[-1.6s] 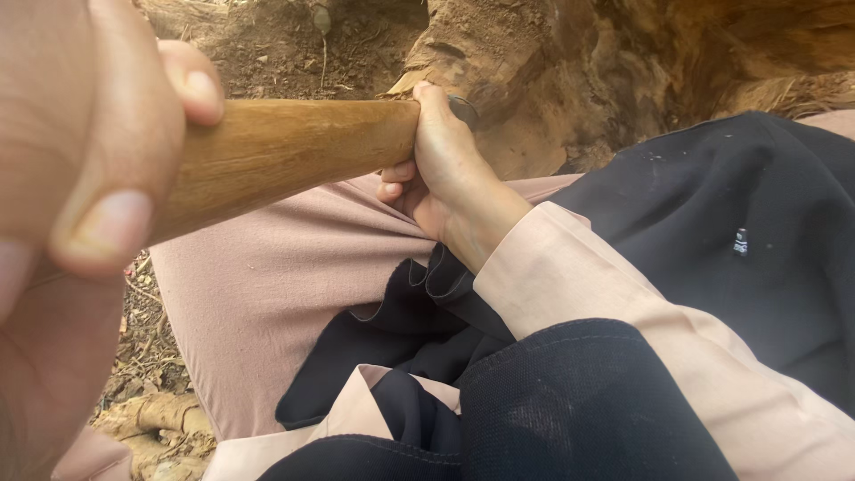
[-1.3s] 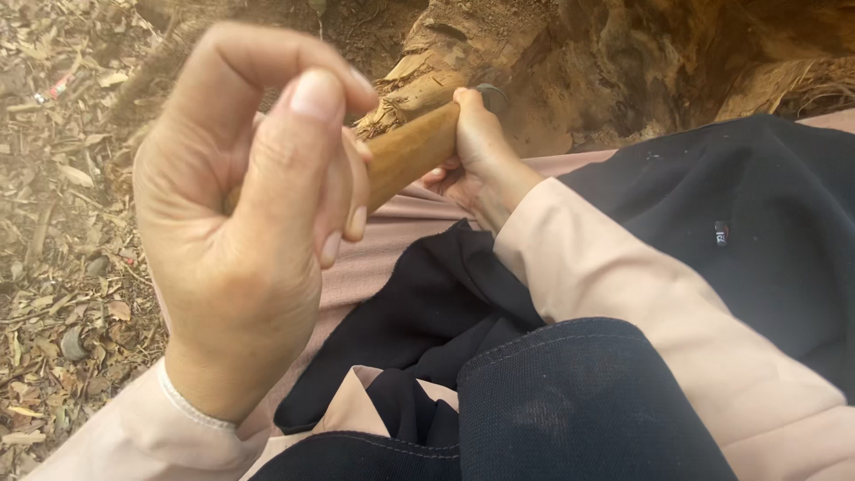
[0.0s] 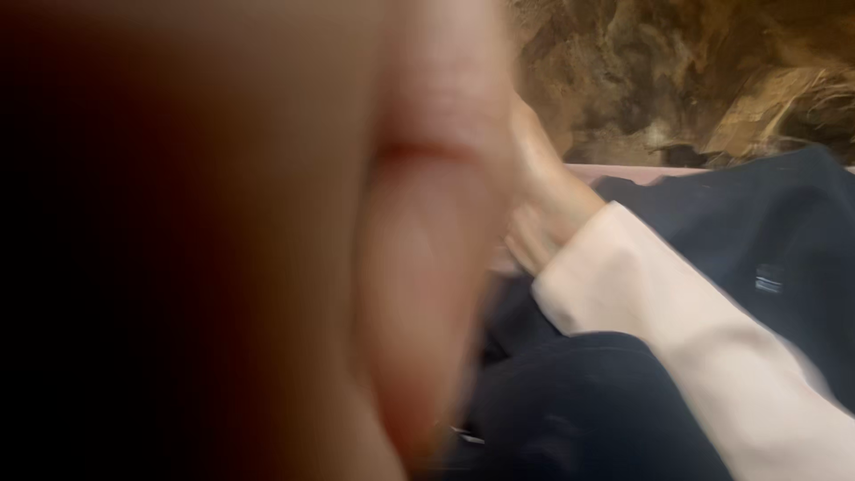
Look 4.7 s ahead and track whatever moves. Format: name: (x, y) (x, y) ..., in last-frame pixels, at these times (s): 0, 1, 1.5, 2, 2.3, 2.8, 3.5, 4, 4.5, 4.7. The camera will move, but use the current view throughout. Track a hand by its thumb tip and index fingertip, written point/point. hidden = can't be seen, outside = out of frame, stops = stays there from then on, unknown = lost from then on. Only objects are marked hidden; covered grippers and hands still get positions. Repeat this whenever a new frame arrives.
wooden-handled chisel: hidden (485, 106) (506, 97) (425, 119) (362, 136) (217, 176) (404, 103) (401, 121) (308, 159) (333, 109)
left hand: (291, 116)/(339, 139) outside/(481, 118) (459, 99)/(499, 110) (553, 43)/(620, 41) (533, 22)/(586, 25) unknown
right hand: (496, 78)/(455, 108) (482, 71)/(485, 102) (475, 61)/(460, 87) (482, 58)/(453, 80) (480, 45)/(440, 66) (396, 57)/(360, 107) (447, 36)/(404, 69) (452, 33)/(411, 80) (416, 34)/(385, 77) (427, 38)/(396, 77)

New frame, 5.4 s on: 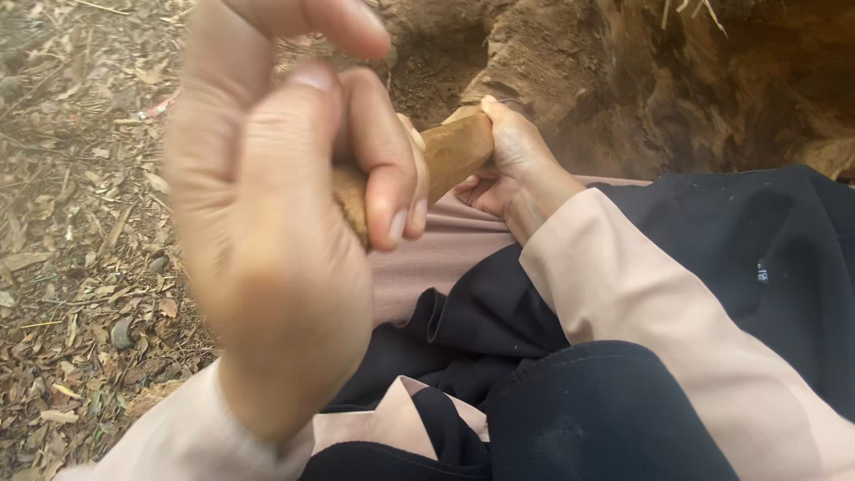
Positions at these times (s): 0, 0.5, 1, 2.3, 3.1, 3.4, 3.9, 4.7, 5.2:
wooden-handled chisel: (445, 152) (444, 155) (481, 126) hidden (555, 74) (543, 95) (528, 122) (535, 158) (544, 105)
left hand: (287, 30)/outside (332, 130)/(368, 126) outside (510, 21)/(533, 67) (553, 84)/(578, 92) (593, 78)/(616, 73) (534, 160)/(505, 114) (547, 209)/(540, 175) (555, 163)/(535, 101)
right hand: (488, 96)/(462, 118) (495, 93)/(466, 117) (504, 95)/(466, 119) (512, 57)/(484, 69) (531, 77)/(511, 85) (550, 56)/(528, 67) (544, 68)/(527, 84) (538, 98)/(529, 118) unknown

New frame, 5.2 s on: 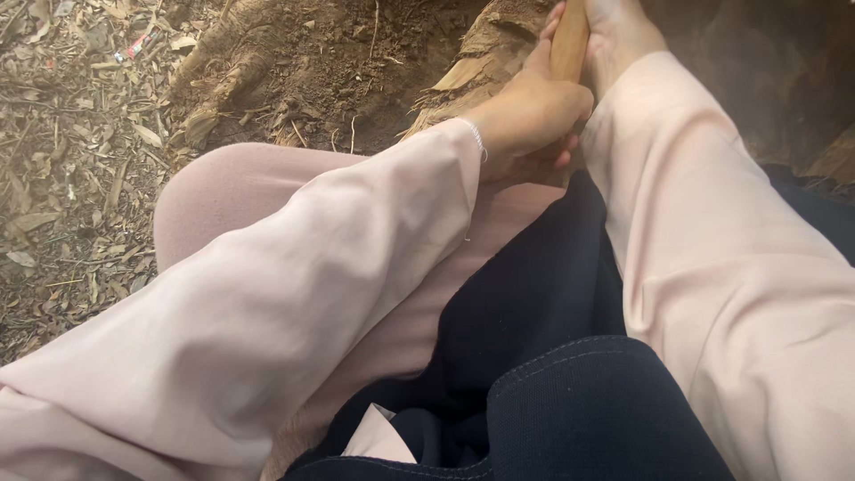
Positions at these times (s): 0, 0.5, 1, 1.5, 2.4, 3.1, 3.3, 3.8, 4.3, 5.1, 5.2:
wooden-handled chisel: (569, 47) (510, 122) (483, 152) (455, 168) (535, 107) (569, 101) (607, 56) (546, 152) (561, 154) (579, 117) (562, 134)
left hand: (579, 126)/(558, 39) (451, 180)/(499, 172) (442, 155)/(488, 203) (392, 180)/(416, 234) (503, 107)/(535, 143) (581, 108)/(591, 129) (631, 79)/(627, 89) (540, 194)/(547, 195) (581, 170)/(584, 185) (598, 134)/(601, 150) (568, 156)/(574, 172)

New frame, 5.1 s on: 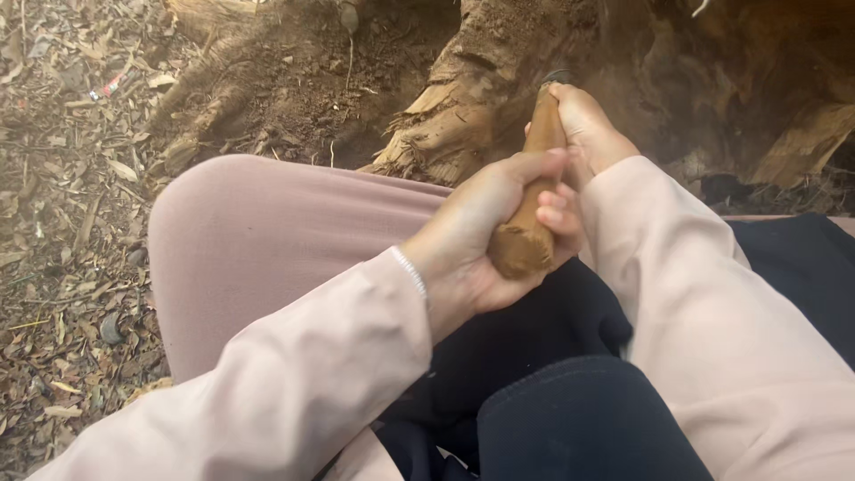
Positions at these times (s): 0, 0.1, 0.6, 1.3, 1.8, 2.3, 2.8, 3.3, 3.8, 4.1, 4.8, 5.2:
wooden-handled chisel: (542, 138) (529, 153) (559, 104) (541, 127) (560, 137) (562, 127) (561, 116) (576, 131) (561, 129) (566, 129) (571, 155) (585, 137)
left hand: (556, 149)/(561, 164) (532, 171)/(540, 186) (575, 121)/(577, 135) (542, 147)/(540, 145) (570, 171)/(566, 154) (574, 156)/(567, 142) (568, 154)/(570, 133) (570, 183)/(566, 142) (562, 173)/(561, 141) (574, 163)/(569, 155) (601, 166)/(600, 172) (602, 150)/(602, 161)
right hand: (548, 65)/(526, 94) (549, 69)/(527, 97) (566, 49)/(545, 81) (566, 57)/(533, 82) (588, 67)/(555, 95) (588, 61)/(559, 81) (590, 59)/(556, 79) (601, 71)/(566, 88) (595, 68)/(557, 88) (605, 65)/(564, 81) (610, 94)/(574, 113) (591, 86)/(564, 111)

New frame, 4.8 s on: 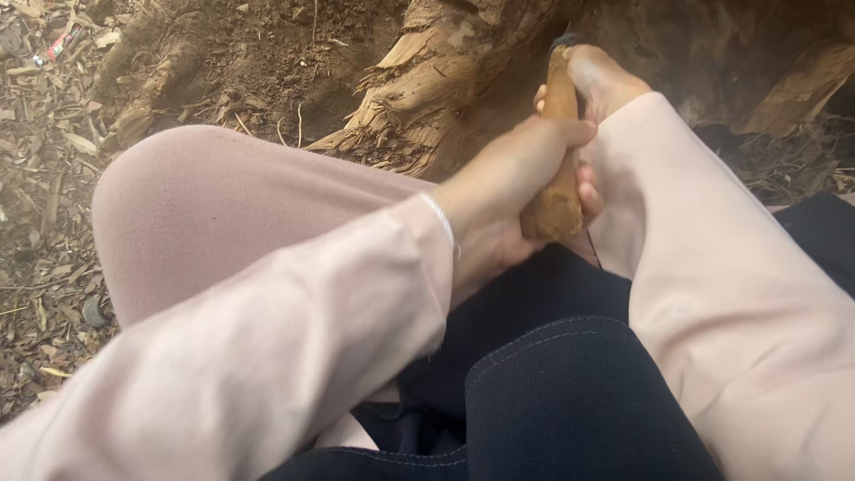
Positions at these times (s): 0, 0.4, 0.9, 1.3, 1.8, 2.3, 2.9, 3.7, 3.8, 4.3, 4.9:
wooden-handled chisel: (560, 107) (574, 86) (558, 128) (563, 129) (464, 170) (504, 171) (505, 115) (540, 80) (548, 84) (545, 106) (553, 83)
left hand: (592, 118)/(591, 125) (593, 100)/(593, 113) (585, 137)/(590, 147) (593, 150)/(595, 156) (429, 198)/(450, 241) (512, 173)/(544, 208) (489, 119)/(517, 161) (559, 65)/(597, 89) (561, 78)/(593, 97) (548, 116)/(574, 129) (558, 82)/(578, 105)
right hand: (601, 36)/(563, 59) (581, 28)/(552, 57) (566, 49)/(540, 78) (556, 58)/(535, 85) (498, 69)/(471, 98) (520, 57)/(500, 85) (507, 49)/(488, 81) (543, 19)/(519, 55) (543, 14)/(520, 49) (550, 24)/(529, 54) (557, 10)/(535, 43)

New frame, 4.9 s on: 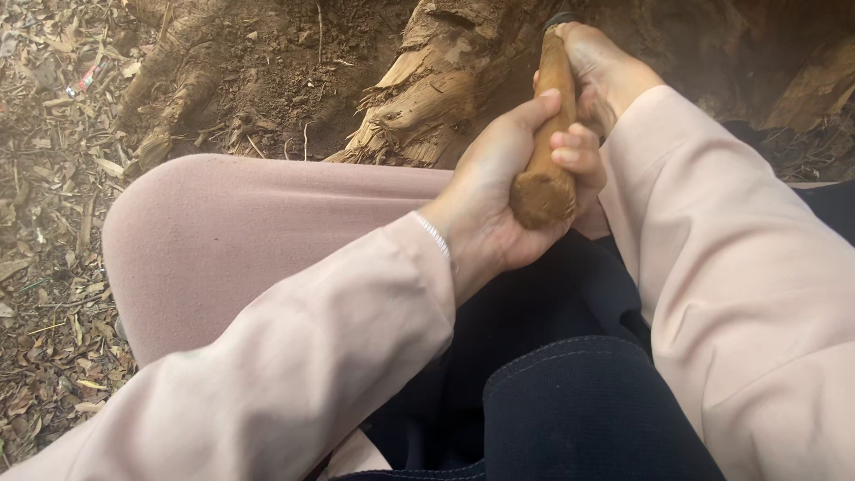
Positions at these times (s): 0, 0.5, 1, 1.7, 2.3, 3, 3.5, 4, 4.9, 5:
wooden-handled chisel: (556, 91) (539, 109) (475, 182) (506, 157) (492, 129) (546, 154) (548, 125) (349, 266) (407, 202) (414, 188)
left hand: (557, 92)/(580, 114) (535, 120)/(556, 134) (447, 199)/(476, 254) (494, 171)/(523, 204) (487, 124)/(509, 152) (631, 160)/(606, 144) (547, 152)/(548, 151) (176, 385)/(300, 406) (322, 231)/(405, 244) (324, 227)/(399, 237)
right hand: (559, 17)/(538, 51) (550, 51)/(523, 87) (497, 90)/(473, 122) (527, 62)/(499, 95) (525, 60)/(486, 102) (544, 106)/(506, 147) (553, 84)/(518, 119) (455, 108)/(410, 139) (465, 82)/(433, 115) (468, 82)/(436, 116)

